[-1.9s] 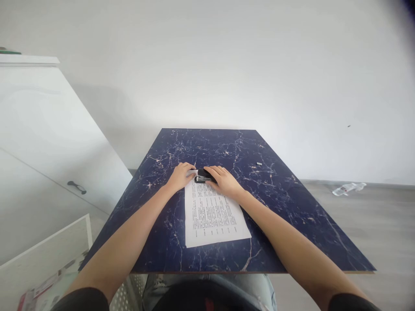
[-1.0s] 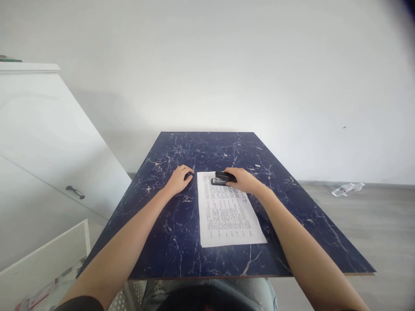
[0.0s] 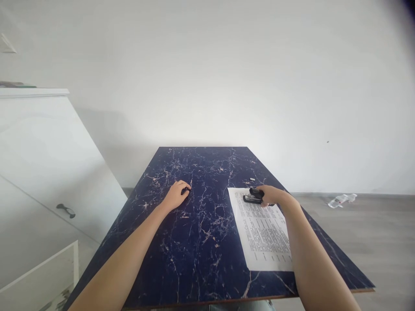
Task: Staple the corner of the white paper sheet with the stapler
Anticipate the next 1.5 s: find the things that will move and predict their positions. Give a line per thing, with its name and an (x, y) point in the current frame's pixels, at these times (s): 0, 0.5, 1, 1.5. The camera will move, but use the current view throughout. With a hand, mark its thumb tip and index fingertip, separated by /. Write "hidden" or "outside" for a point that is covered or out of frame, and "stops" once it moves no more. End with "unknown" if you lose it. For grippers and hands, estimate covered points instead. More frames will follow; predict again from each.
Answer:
black stapler with orange button: (255, 196) (255, 196) (254, 196) (238, 197)
white printed paper sheet: (263, 229) (263, 229) (263, 229) (245, 231)
left hand: (188, 191)/(191, 191) (188, 191)/(191, 191) (197, 193)/(200, 196) outside
right hand: (264, 206)/(254, 195) (264, 206)/(254, 195) (264, 206)/(253, 195) (244, 208)/(237, 196)

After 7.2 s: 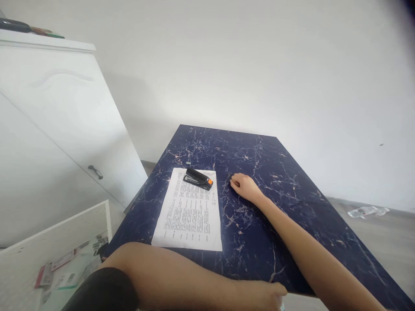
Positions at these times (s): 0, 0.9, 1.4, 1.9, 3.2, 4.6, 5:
black stapler with orange button: (198, 179) (199, 177) (235, 180) (273, 178) (265, 187) (260, 188) (260, 188)
white printed paper sheet: (190, 208) (193, 209) (231, 210) (232, 210) (230, 211) stops
right hand: (232, 181)/(240, 185) (203, 181)/(202, 179) (236, 183)/(239, 183) (273, 178)/(275, 177) (272, 179)/(262, 176) (264, 183)/(256, 181) (264, 183)/(256, 182)

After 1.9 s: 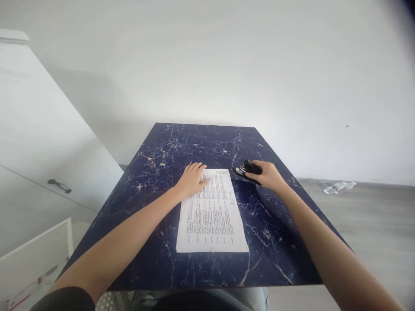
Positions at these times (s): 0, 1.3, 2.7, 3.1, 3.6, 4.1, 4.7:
black stapler with orange button: (249, 172) (240, 182) (237, 183) stops
right hand: (247, 172)/(250, 170) (245, 174)/(236, 172) (238, 179)/(231, 178) (238, 178)/(231, 178) (239, 179)/(231, 179) (237, 179)/(230, 178) (234, 183)/(230, 176)

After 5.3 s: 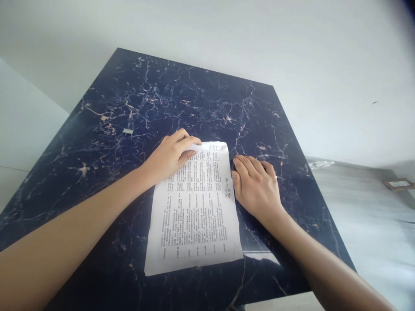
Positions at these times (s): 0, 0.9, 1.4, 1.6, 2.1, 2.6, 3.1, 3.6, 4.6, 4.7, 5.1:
black stapler with orange button: (246, 169) (263, 169) (254, 170) (251, 170) (242, 172) (251, 168) (259, 168) (197, 162) (205, 162) stops
white printed paper sheet: (195, 207) (194, 207) (195, 206) (194, 206) (195, 206) (193, 207) (195, 211) (197, 217) stops
left hand: (194, 152)/(203, 146) (195, 152)/(203, 146) (194, 152)/(201, 146) (194, 152)/(202, 146) (193, 152)/(201, 147) (193, 153)/(202, 148) (180, 142)/(188, 135) (153, 124)/(162, 123) (164, 144)/(176, 141) (164, 143)/(175, 140) (163, 141)/(170, 138)
right hand: (235, 174)/(232, 161) (234, 174)/(229, 165) (239, 171)/(233, 170) (240, 170)/(236, 174) (249, 167)/(244, 175) (261, 157)/(256, 168) (258, 173)/(255, 164) (199, 166)/(194, 156) (222, 159)/(214, 157) stops

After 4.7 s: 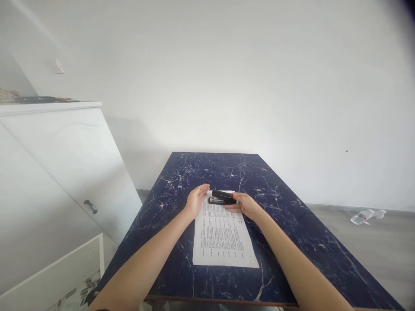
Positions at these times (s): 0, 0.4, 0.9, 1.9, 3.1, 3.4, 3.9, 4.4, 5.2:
black stapler with orange button: (222, 198) (223, 197) (224, 196) (217, 190) (221, 199) (218, 197) (220, 196) (221, 199) (221, 199)
left hand: (202, 186)/(206, 185) (201, 186)/(203, 185) (189, 182)/(202, 182) (191, 183)/(203, 182) (207, 189)/(207, 194) (217, 194)/(222, 198) (216, 193)/(223, 193) (194, 185)/(200, 183) (186, 187)/(190, 183)
right hand: (231, 193)/(228, 194) (231, 191)/(228, 193) (226, 200)/(226, 195) (229, 198)/(221, 193) (223, 201)/(226, 198) (222, 207)/(220, 202) (226, 202)/(220, 205) (256, 183)/(254, 182) (265, 189)/(263, 182)

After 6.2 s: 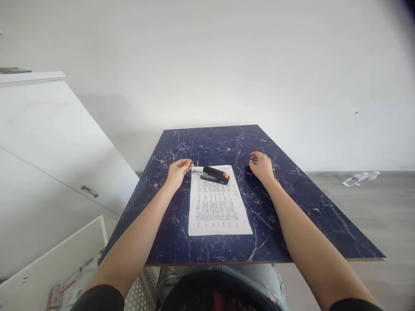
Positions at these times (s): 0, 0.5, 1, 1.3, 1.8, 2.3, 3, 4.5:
black stapler with orange button: (215, 175) (215, 175) (215, 175) (215, 175) (215, 175) (215, 175) (217, 174) (234, 174)
white printed paper sheet: (217, 200) (217, 200) (217, 200) (217, 200) (217, 200) (217, 200) (217, 200) (239, 201)
left hand: (192, 162)/(190, 161) (201, 171)/(200, 168) (201, 173)/(201, 171) (200, 173)/(201, 172) (193, 167)/(195, 165) (197, 170)/(198, 167) (202, 174)/(203, 169) (200, 167)/(192, 175)
right hand: (252, 161)/(249, 156) (250, 161)/(247, 157) (241, 164)/(237, 162) (241, 165)/(237, 163) (234, 165)/(233, 163) (222, 183)/(222, 177) (221, 183)/(221, 175) (240, 180)/(238, 176)

